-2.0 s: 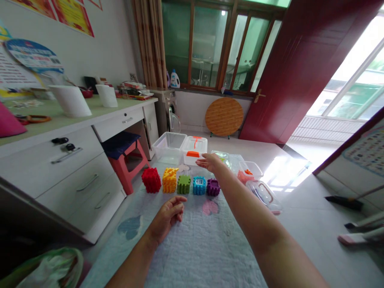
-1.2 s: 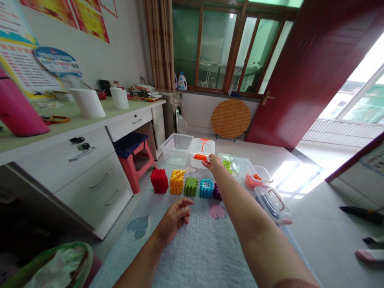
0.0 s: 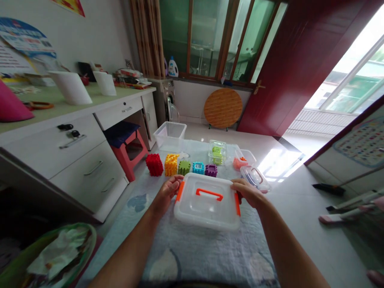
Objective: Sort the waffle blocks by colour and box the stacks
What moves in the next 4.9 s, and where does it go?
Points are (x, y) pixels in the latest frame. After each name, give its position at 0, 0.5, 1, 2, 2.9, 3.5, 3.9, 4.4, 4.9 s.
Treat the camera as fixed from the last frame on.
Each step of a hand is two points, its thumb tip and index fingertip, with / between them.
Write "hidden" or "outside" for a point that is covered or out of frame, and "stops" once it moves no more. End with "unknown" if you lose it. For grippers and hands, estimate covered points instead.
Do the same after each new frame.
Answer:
clear lid with orange handle: (208, 200) (206, 199) (206, 199) (206, 202) (278, 233) (258, 230) stops
left hand: (179, 183)/(183, 179) (184, 190)/(184, 175) (183, 191)/(184, 173) (177, 190)/(181, 180) (181, 184)/(186, 182) (185, 184)/(189, 184) (176, 177)/(179, 175) (208, 176)/(213, 168) (209, 177)/(214, 172)
right hand: (231, 188)/(233, 193) (228, 194)/(228, 188) (229, 192)/(225, 186) (227, 190)/(225, 185) (289, 232)/(285, 230) (266, 224)/(257, 219) (251, 212)/(245, 208) (239, 204)/(237, 208) (240, 204)/(238, 209)

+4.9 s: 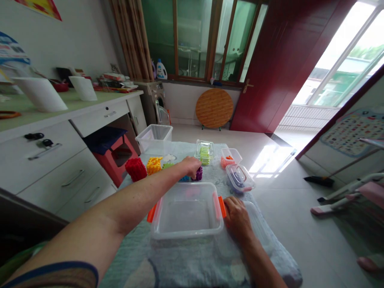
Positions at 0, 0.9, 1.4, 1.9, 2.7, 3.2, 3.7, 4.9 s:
small stack of purple waffle blocks: (198, 170) (201, 163) (202, 212) (204, 211) (201, 207) stops
small stack of purple waffle blocks: (197, 177) (197, 177) (197, 177) (197, 177) (197, 177) (197, 177) hidden (202, 164)
left hand: (194, 179)/(199, 173) (196, 171)/(201, 163) (196, 221)/(199, 210) (200, 223)/(203, 205) (198, 231)/(207, 234) (185, 191)/(193, 194) unknown

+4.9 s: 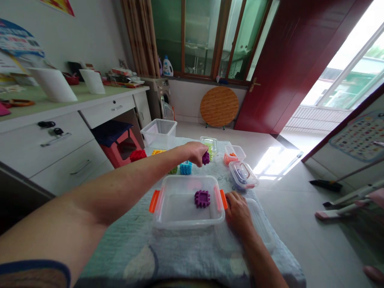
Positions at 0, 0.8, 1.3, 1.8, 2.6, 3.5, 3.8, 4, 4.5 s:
small stack of purple waffle blocks: (205, 158) (189, 212) (187, 210) (194, 211) stops
left hand: (199, 167)/(203, 159) (181, 225)/(189, 210) (178, 214)/(185, 207) (184, 220)/(194, 219) (191, 217)/(193, 217) (189, 210)/(192, 217) (187, 213)/(193, 215) (187, 213)/(193, 215) (186, 217)/(190, 218)

